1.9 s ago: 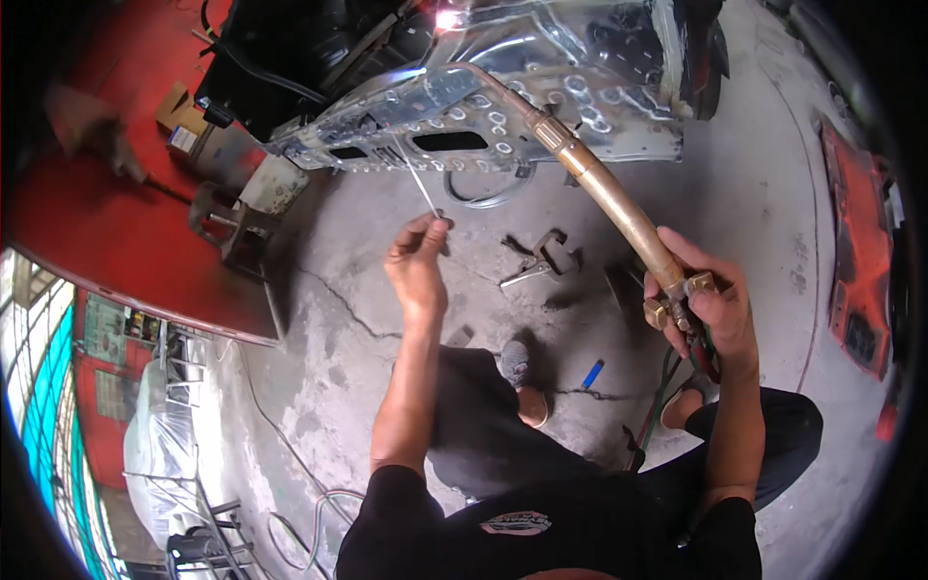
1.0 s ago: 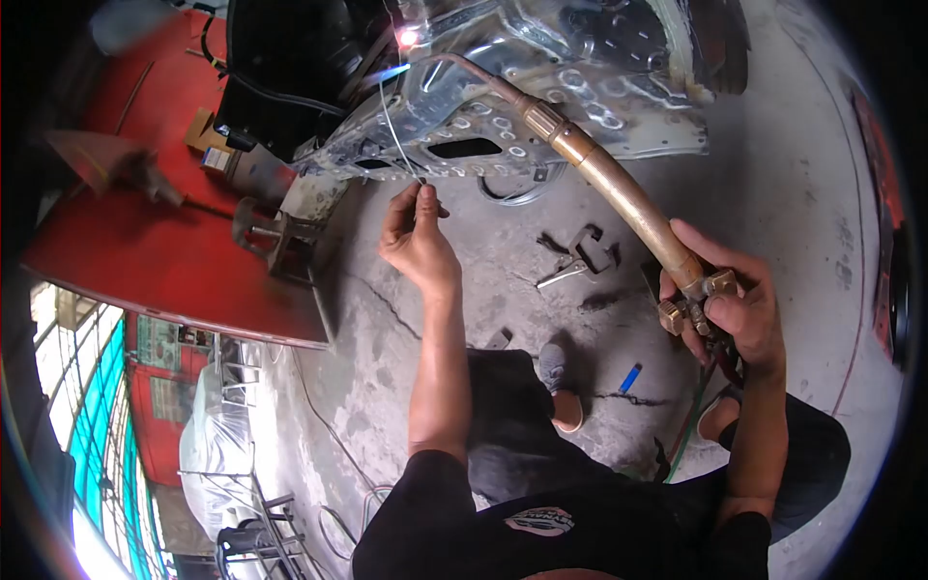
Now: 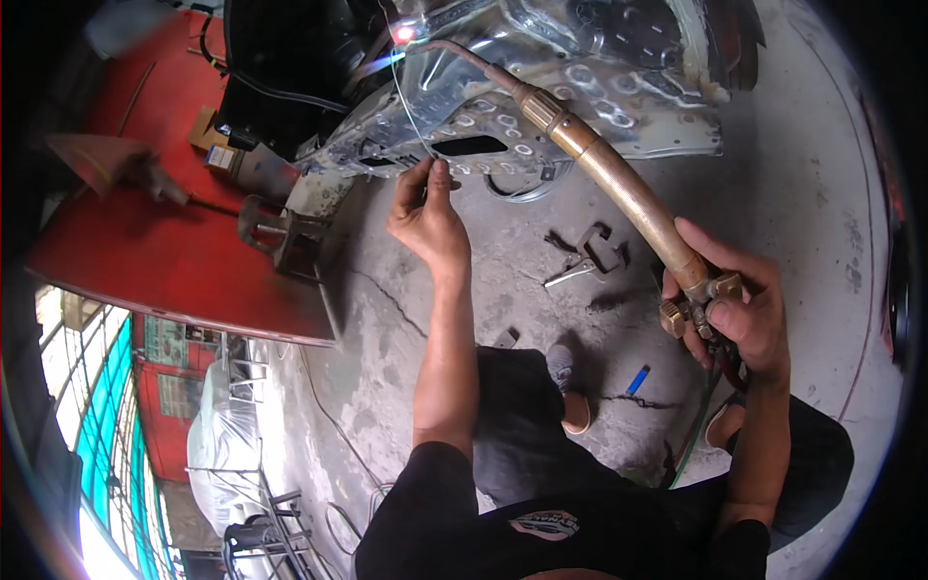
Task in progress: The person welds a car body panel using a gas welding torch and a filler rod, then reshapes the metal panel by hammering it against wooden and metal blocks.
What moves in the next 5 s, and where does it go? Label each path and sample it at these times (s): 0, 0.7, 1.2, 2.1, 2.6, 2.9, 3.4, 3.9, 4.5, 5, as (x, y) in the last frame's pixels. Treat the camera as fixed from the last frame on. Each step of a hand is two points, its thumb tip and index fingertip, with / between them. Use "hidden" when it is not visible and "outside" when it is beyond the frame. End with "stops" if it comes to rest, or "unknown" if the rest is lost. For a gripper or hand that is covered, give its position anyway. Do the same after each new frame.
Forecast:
brass gas welding torch: (603, 165) (592, 150) (588, 148) stops
right hand: (715, 309)/(681, 224) (693, 303)/(665, 216) (686, 297)/(661, 216) (682, 298)/(657, 215) (681, 299)/(657, 215) (683, 296)/(656, 214) (685, 294)/(657, 214) (678, 298)/(653, 215) stops

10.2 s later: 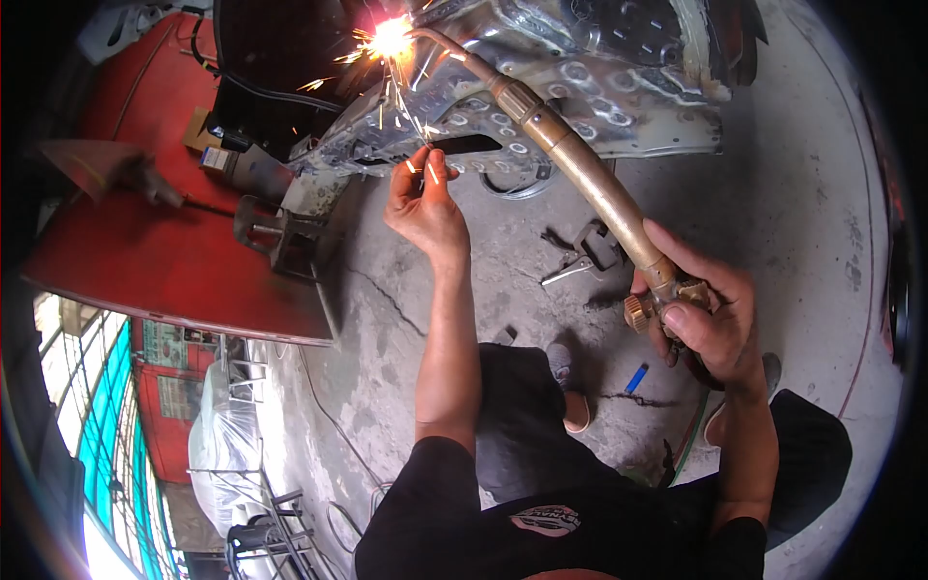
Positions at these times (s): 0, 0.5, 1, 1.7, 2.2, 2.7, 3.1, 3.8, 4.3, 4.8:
brass gas welding torch: (576, 159) (573, 160) (527, 259) (552, 339) (631, 316) (653, 298) (629, 312) stops
thin filler rod: (406, 107) (404, 107) (433, 208) (557, 341) hidden hidden hidden hidden hidden hidden
wooden wire brush: hidden hidden hidden hidden hidden (671, 285) (674, 290) (525, 68) (418, 47) (438, 109)
left hand: (436, 152)/(430, 147) (434, 153)/(430, 148) (465, 243)/(465, 243) (587, 378)/(585, 377) (628, 362)/(631, 359) (558, 329)/(548, 317) (516, 350)/(506, 335) (527, 341)/(517, 332) (530, 346)/(527, 332) (530, 340)/(523, 324)
right hand: (671, 311)/(648, 227) (671, 314)/(647, 228) (602, 396)/(590, 300) (589, 396)/(585, 367) (641, 356)/(646, 341) (670, 354)/(670, 342) (678, 330)/(683, 308) (505, 209)/(522, 194) (375, 143)/(389, 152) (398, 182)/(410, 192)

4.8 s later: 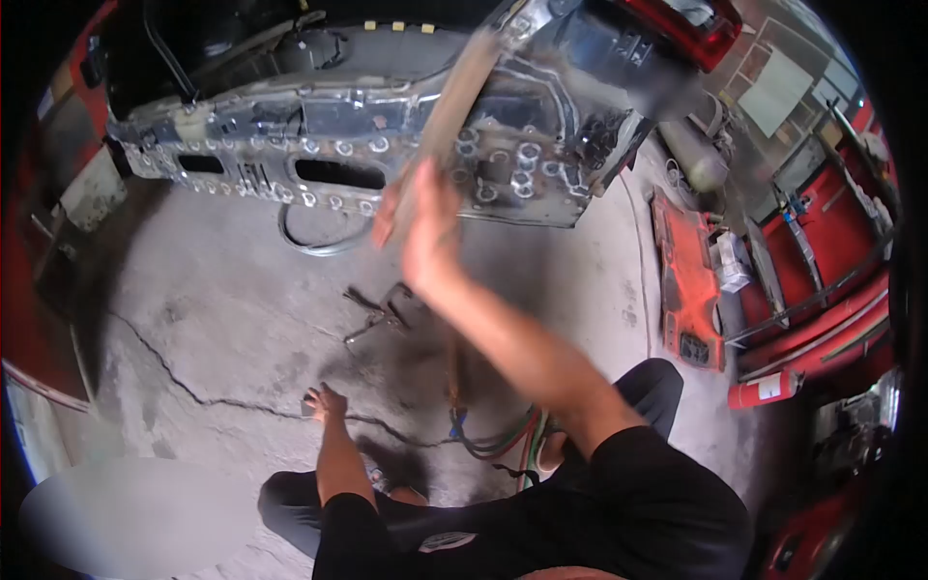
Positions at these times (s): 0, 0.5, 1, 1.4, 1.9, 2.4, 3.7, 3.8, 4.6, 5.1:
wooden wire brush: (447, 123) (529, 117) (487, 74) outside outside (478, 7) (429, 4) (333, 4) outside (400, 20)
metal dolly block: (313, 402) (316, 405) (417, 388) (442, 451) (130, 512) (114, 503) (52, 220) (61, 180) outside (229, 51)
left hand: (335, 402)/(323, 387) (325, 412)/(314, 397) (414, 379)/(421, 389) (418, 432)/(446, 441) (159, 529)/(152, 504) (134, 506)/(141, 493) (64, 222)/(75, 235) (72, 184)/(91, 201) outside/(249, 3) (353, 27)/(352, 49)
right hand: (425, 163)/(398, 181) (529, 152)/(507, 160) (615, 103)/(565, 54) outside outside outside (428, 19)/(431, 37) outside/(374, 13) outside/(254, 3) (225, 56)/(264, 127)

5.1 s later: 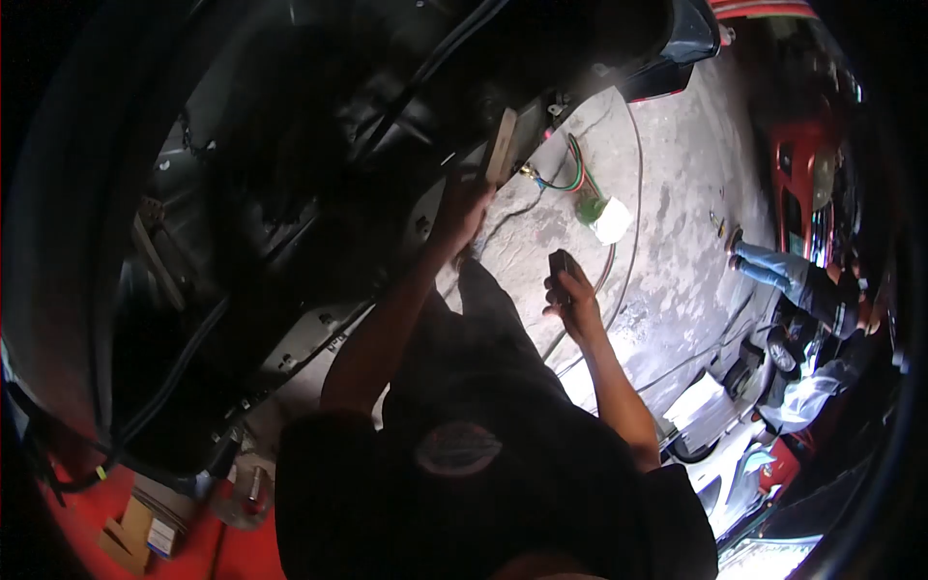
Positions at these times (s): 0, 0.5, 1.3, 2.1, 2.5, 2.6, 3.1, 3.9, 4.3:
wooden wire brush: (499, 151) (528, 105) (526, 125) (530, 133) (526, 124) (534, 113) (534, 132) stops
metal dolly block: (561, 273) (549, 303) (569, 305) (573, 306) (571, 315) (571, 315) (572, 313) (557, 329) (549, 324)
left hand: (491, 184)/(484, 182) (510, 128)/(511, 122) (505, 126)/(511, 109) (521, 147)/(525, 120) (518, 146)/(513, 130) (519, 145)/(516, 131) stops
right hand: (561, 274)/(558, 256) (548, 307)/(548, 289) (567, 312)/(570, 293) (568, 316)/(573, 295) (567, 325)/(569, 304) (569, 324)/(572, 303) (568, 325)/(575, 301) (551, 342)/(559, 317) (543, 338)/(552, 312)

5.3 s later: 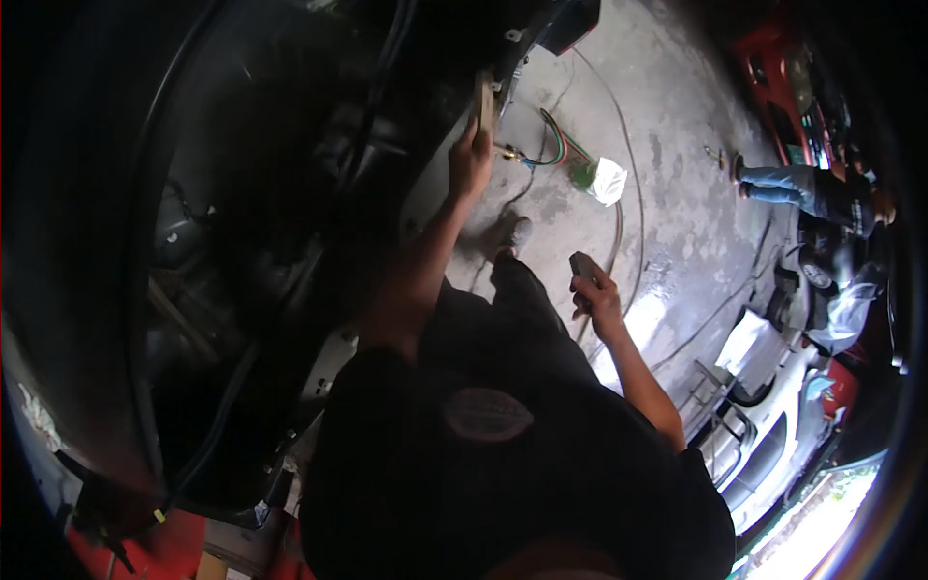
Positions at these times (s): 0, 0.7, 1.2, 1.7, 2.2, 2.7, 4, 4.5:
wooden wire brush: (484, 110) (477, 152) (480, 120) (479, 174) (489, 209) (473, 180) stops
metal dolly block: (583, 270) (651, 236) (653, 236) (639, 241) (551, 223) (479, 193) (547, 220) (551, 197)
metal-handled body hammer: hidden (496, 109) (496, 109) (496, 109) (496, 109) (496, 109) (502, 215) (467, 241)
left hand: (482, 137)/(476, 124) (509, 182)/(490, 176) (519, 157)/(504, 147) (517, 181)/(503, 176) (499, 222)/(490, 221) (477, 193)/(476, 195) (541, 219)/(537, 218) (506, 229)/(490, 219)
right hand: (579, 283)/(580, 261) (653, 240)/(644, 226) (653, 243)/(645, 229) (639, 245)/(631, 231) (551, 225)/(549, 216) (491, 177)/(486, 169) (554, 248)/(550, 223) (558, 203)/(543, 194)

